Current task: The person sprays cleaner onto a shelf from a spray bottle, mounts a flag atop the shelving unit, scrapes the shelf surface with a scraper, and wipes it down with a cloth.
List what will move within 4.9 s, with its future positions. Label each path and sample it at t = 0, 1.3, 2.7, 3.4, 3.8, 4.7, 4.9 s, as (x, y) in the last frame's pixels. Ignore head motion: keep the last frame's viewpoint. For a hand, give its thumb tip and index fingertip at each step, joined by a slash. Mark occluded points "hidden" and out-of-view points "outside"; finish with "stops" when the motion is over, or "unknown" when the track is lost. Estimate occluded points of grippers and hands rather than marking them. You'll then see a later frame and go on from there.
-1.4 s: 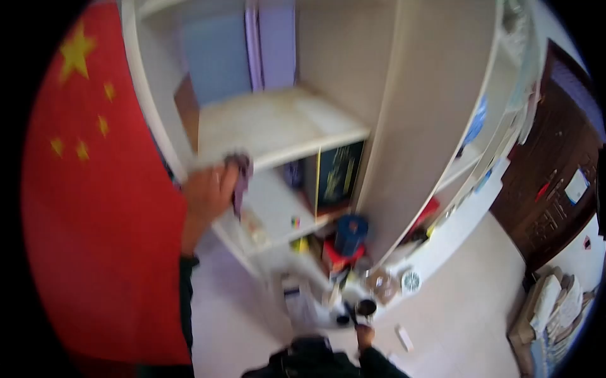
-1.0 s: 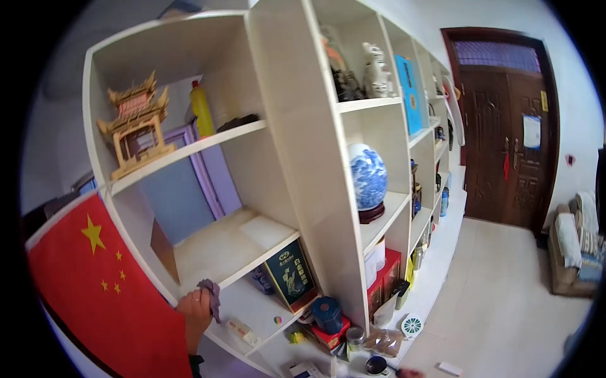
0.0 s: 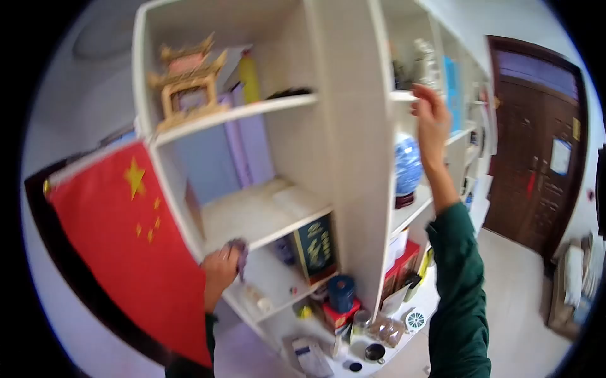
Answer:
purple cloth: (240, 255) (272, 195) (277, 199) (264, 322) (257, 372) (293, 362) (291, 337)
white spray bottle: (338, 347) (338, 347) (338, 347) (338, 347) (337, 346) (296, 345) (298, 303)
left hand: (235, 256)/(233, 252) (235, 258)/(226, 235) (222, 258)/(225, 253) (277, 322)/(256, 305) (251, 356)/(252, 360) (305, 371)/(314, 348) (298, 335)/(305, 314)
right hand: (418, 95)/(413, 87) (276, 187)/(279, 174) (285, 196)/(284, 191) (275, 309)/(269, 310) (329, 356)/(339, 335) (283, 322)/(267, 305) (275, 278)/(264, 256)

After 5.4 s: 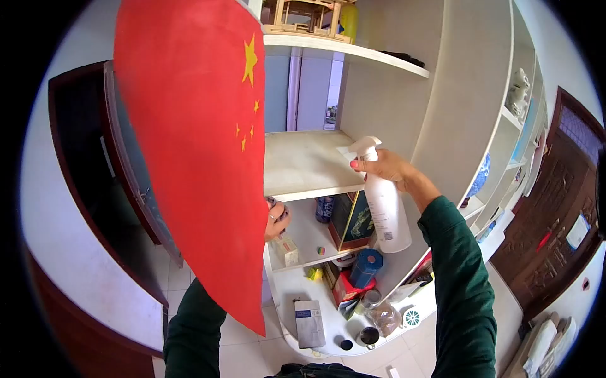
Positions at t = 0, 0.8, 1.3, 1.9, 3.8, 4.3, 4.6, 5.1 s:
white spray bottle: (384, 203) (380, 157) (346, 144) (319, 144) (324, 139) (339, 143) (356, 152) (345, 185)
right hand: (352, 163)/(358, 161) (363, 118)/(373, 127) (323, 102)/(330, 116) (294, 105)/(301, 119) (309, 102)/(316, 116) (314, 112)/(324, 123) (324, 122)/(332, 136) (290, 149)/(304, 170)

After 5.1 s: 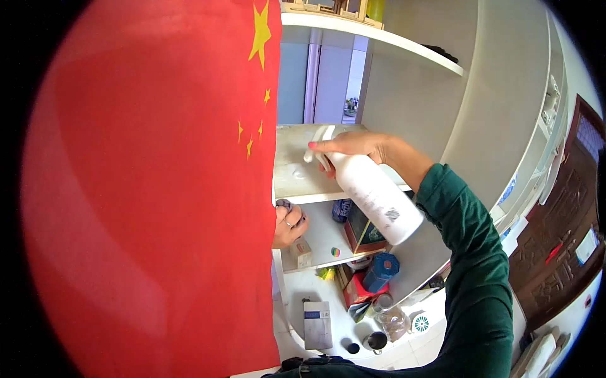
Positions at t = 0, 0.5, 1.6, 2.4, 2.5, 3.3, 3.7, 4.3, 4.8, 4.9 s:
purple cloth: (284, 207) (288, 208) (294, 212) (284, 210) (285, 210) (291, 209) (285, 208) (296, 273) (282, 316) (284, 313)
white spray bottle: (371, 192) (427, 205) (398, 154) (347, 136) (337, 138) (359, 192) (356, 178) (377, 322) (354, 318) (354, 320)
left hand: (294, 224)/(301, 217) (294, 221)/(302, 213) (289, 221)/(299, 217) (297, 220)/(302, 218) (297, 221)/(302, 218) (289, 226)/(300, 214) (293, 226)/(300, 214) (306, 265)/(311, 261) (290, 309)/(293, 303) (291, 305)/(294, 299)
right hand: (309, 147)/(324, 171) (383, 155)/(394, 174) (373, 114)/(381, 128) (312, 99)/(320, 111) (299, 101)/(308, 115) (294, 145)/(309, 168) (321, 129)/(333, 143) (367, 305)/(370, 284) (342, 320)/(353, 306) (342, 324)/(356, 307)

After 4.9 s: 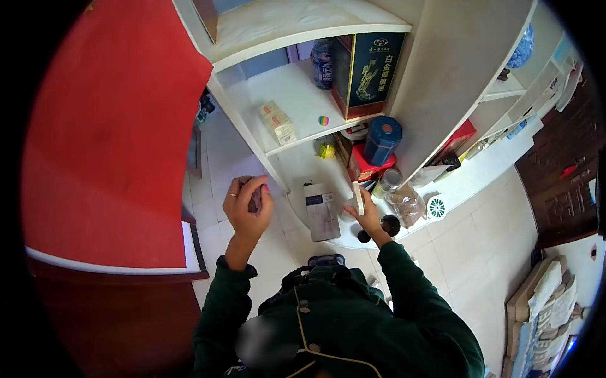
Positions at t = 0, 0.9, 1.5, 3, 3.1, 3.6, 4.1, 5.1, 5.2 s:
purple cloth: (255, 198) (243, 67) (238, 68) (244, 87) (243, 87) (246, 86) (247, 87) (239, 71) (238, 71)
thin rectangular metal sheet: (206, 18) outside outside (403, 220) (403, 220) (379, 235) stops
steel wool scrubber: (308, 183) (308, 183) (308, 183) (308, 183) (308, 183) (308, 183) (308, 183) (336, 11) (335, 7)
left hand: (263, 186)/(263, 177) (253, 77)/(256, 70) (250, 86)/(257, 71) (246, 69)/(253, 61) (247, 69)/(255, 60) (248, 73)/(255, 63) (246, 77)/(256, 64) (250, 84)/(255, 73) (250, 85)/(254, 73)
right hand: (344, 207)/(358, 186) outside outside (381, 244)/(385, 240) (380, 242)/(383, 241) (389, 246)/(389, 247) (318, 234)/(318, 226) (342, 21)/(348, 12) (332, 18)/(336, 11)

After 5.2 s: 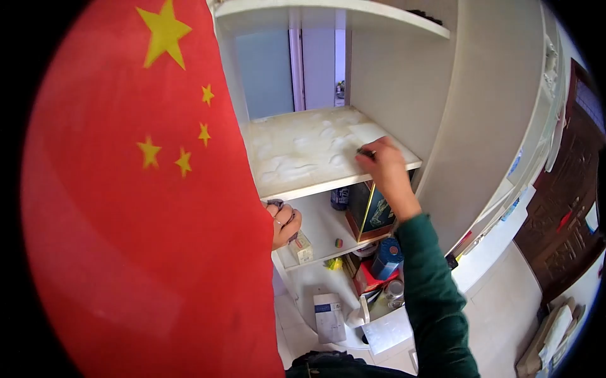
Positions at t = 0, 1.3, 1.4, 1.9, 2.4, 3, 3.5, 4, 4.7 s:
purple cloth: (278, 208) (281, 208) (281, 207) (285, 216) (289, 220) (290, 218) (288, 223) (290, 221) (287, 213)
red Chinese flag on a stick: (151, 194) (129, 164) (126, 163) (127, 156) (174, 131) (177, 82) (500, 128) (550, 120) hidden
steel wool scrubber: (365, 153) hidden hidden hidden hidden hidden hidden (345, 153) (345, 153)
right hand: (360, 162)/(364, 155) outside outside outside outside outside outside outside unknown

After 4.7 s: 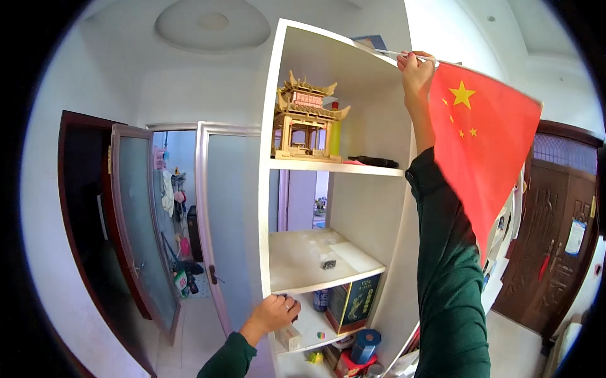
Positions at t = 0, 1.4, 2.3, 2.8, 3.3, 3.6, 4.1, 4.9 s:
red Chinese flag on a stick: (481, 142) (453, 90) (449, 106) (462, 96) (481, 94) (500, 103) (509, 104) (490, 111)
blue name card: (369, 43) (369, 43) (373, 45) (367, 42) (366, 40) (367, 29) (370, 26) (369, 42)
right hand: (411, 51)/(412, 52) (383, 50)/(384, 48) (384, 42)/(382, 40) (377, 39)/(375, 34) (377, 34)/(380, 33) (402, 26)/(405, 24) (409, 24)/(410, 23) (400, 49)/(397, 47)

